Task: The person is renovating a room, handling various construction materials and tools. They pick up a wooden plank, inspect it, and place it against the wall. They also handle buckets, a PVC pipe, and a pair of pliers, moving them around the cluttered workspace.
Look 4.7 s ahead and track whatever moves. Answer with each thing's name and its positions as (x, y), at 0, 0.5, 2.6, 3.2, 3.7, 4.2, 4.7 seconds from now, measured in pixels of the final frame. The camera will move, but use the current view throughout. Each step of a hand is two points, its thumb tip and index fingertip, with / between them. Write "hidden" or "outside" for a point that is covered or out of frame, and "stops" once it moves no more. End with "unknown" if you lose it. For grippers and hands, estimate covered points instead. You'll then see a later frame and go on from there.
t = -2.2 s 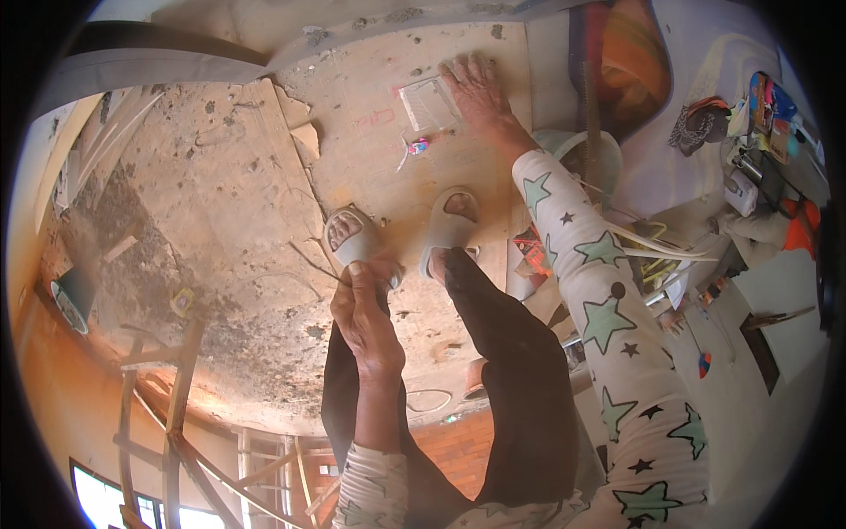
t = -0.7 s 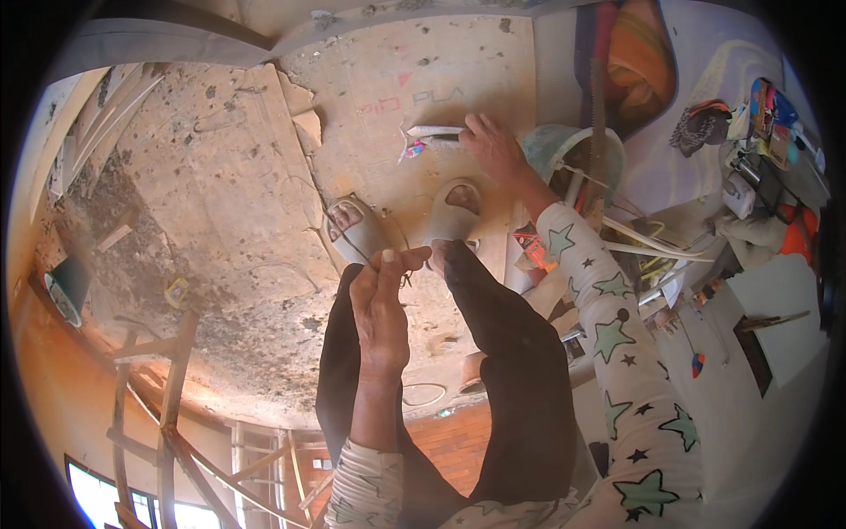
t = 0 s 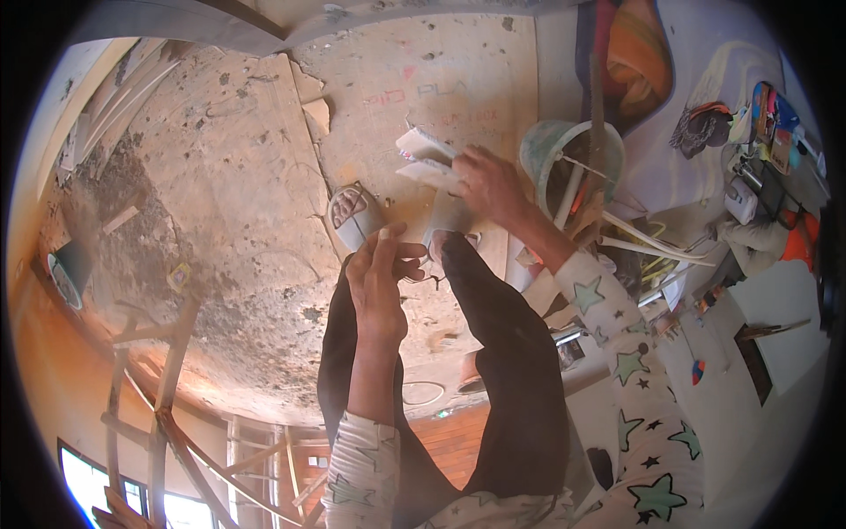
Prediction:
long grey rectangular tile: (428, 145) (395, 186) (396, 204) (390, 190) (387, 202) (426, 233) (394, 275)
short grey tile with tape strips: (434, 175) (415, 231) (424, 247) (417, 248) (430, 247) (542, 204) (459, 258)
thin dark wire: (362, 238) (358, 256) (355, 251) (353, 249) (351, 254) (351, 260) hidden
left hand: (385, 234)/(405, 231) (382, 240)/(407, 253) (394, 249)/(405, 238) (403, 244)/(403, 221) (376, 236)/(397, 237) (370, 235)/(396, 228) (358, 247)/(396, 229)
right hand: (459, 182)/(462, 174) (448, 250)/(454, 240) (432, 299)/(439, 287) (440, 311)/(431, 259) (467, 286)/(453, 239) (582, 233)/(563, 183) (503, 268)/(464, 232)

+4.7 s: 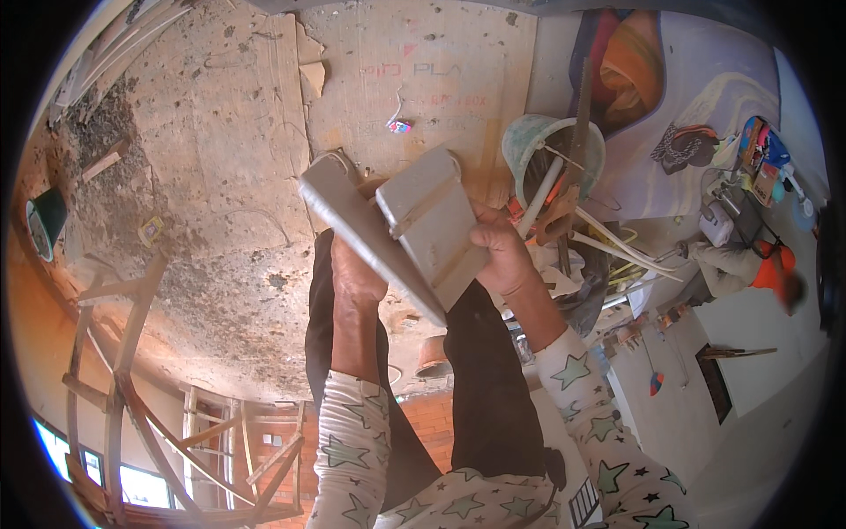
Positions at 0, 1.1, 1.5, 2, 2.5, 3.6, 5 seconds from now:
long grey rectangular tile: (368, 238) (356, 237) (357, 230) (361, 222) (373, 264) (262, 396) hidden
short grey tile with tape strips: (434, 225) (435, 227) (421, 237) (417, 247) (431, 306) (353, 413) hidden
left hand: (336, 204)/(375, 191) (360, 219)/(391, 207) (372, 219)/(401, 209) (386, 202)/(423, 180) (448, 289)/(435, 247) (320, 369)/(327, 323) (411, 411)/(426, 407)
right hand: (477, 235)/(441, 200) (473, 234)/(443, 201) (460, 238)/(448, 226) (452, 243)/(433, 211) (470, 307)/(443, 292) (437, 354)/(407, 294) unknown

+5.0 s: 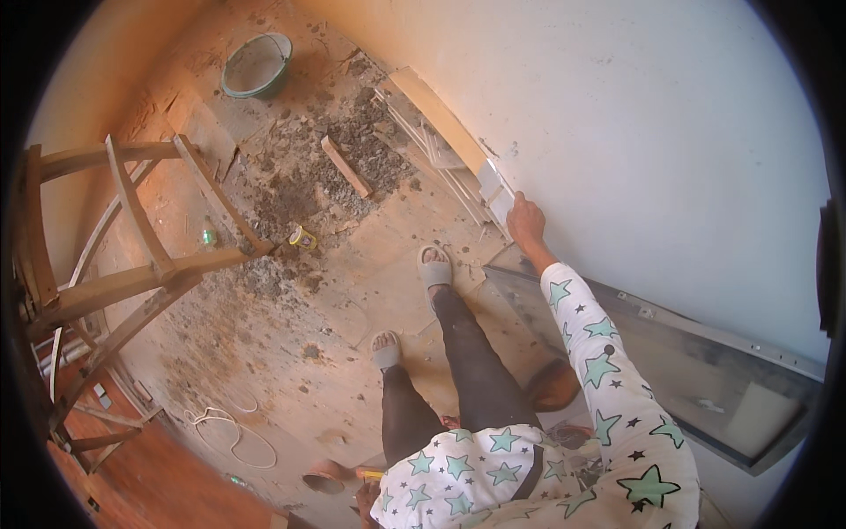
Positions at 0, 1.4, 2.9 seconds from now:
long grey rectangular tile: (496, 185) (486, 154) (486, 171)
short grey tile with tape strips: (500, 200) (493, 166) (496, 187)
left hand: (372, 483)/(377, 486) (413, 491)/(419, 492) (385, 486)/(387, 478)
right hand: (515, 208)/(518, 203) (517, 182)/(519, 170) (511, 329)/(510, 325)

